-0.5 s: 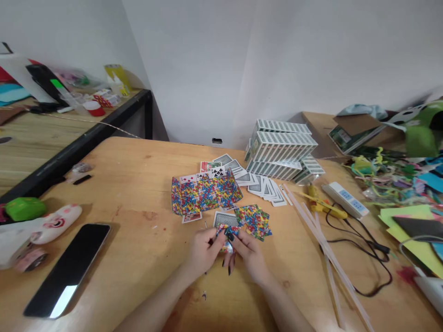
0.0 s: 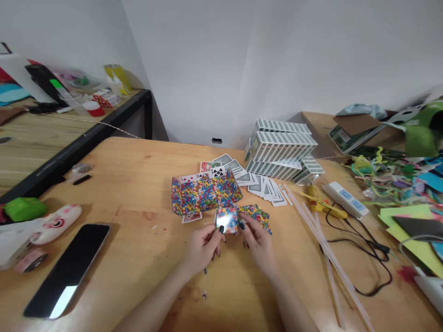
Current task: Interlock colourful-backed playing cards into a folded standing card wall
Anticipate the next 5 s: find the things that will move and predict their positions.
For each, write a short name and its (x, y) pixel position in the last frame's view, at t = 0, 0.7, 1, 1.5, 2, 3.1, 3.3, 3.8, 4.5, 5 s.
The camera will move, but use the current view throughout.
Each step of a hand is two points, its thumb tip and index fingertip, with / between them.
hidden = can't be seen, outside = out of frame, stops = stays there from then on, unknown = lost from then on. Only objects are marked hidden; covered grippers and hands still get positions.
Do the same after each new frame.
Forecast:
colourful-backed playing card: (227, 222) (230, 238) (229, 238) (226, 241) (226, 246) stops
colourful-backed four of clubs card: (250, 214) (252, 216) (251, 216) (251, 216) (248, 223) (227, 224) (227, 224) (226, 221) (236, 222) (215, 232)
colourful-backed queen playing card: (259, 231) (259, 231) (259, 231) (259, 231) (259, 231) (254, 227) (259, 217) (239, 225) (230, 229) (224, 233)
left hand: (222, 232)/(221, 245) (219, 232)/(212, 245) (219, 232)/(211, 244) (220, 231)/(212, 244) (228, 235)/(229, 229) (222, 227)/(221, 228) (222, 226)/(221, 225) (221, 226)/(221, 220) (228, 233)/(229, 229) (218, 223)/(218, 225)
right hand: (244, 225)/(239, 218) (249, 221)/(262, 207) (247, 221)/(259, 207) (246, 221)/(252, 208) (268, 222)/(261, 230) (256, 224)/(260, 222) (267, 216)/(266, 219) (254, 224)/(248, 221) (239, 229)/(242, 224) (235, 236)/(231, 236)

